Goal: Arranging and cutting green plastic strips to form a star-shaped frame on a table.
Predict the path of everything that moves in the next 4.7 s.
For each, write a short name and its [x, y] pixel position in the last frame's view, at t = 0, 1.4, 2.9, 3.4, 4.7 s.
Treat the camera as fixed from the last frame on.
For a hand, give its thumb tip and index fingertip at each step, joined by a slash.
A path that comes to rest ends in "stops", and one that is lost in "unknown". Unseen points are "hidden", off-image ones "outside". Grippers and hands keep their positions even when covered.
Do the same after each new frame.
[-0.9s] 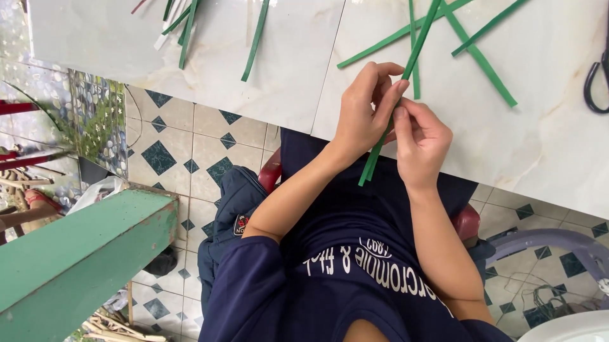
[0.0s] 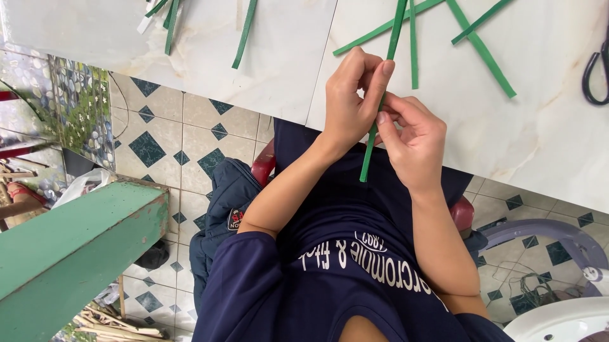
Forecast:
bunch of green plastic strips: [383, 87] [470, 5] [465, 75] [469, 53] [361, 52]
black scissors: [599, 68] outside [553, 124] [595, 98] outside
left hand: [387, 64]/[380, 80] [409, 45]/[411, 68] [523, 79]/[502, 94] [547, 61]/[533, 61] outside
right hand: [379, 113]/[374, 98] outside [519, 124]/[508, 141] [558, 95]/[545, 127] outside

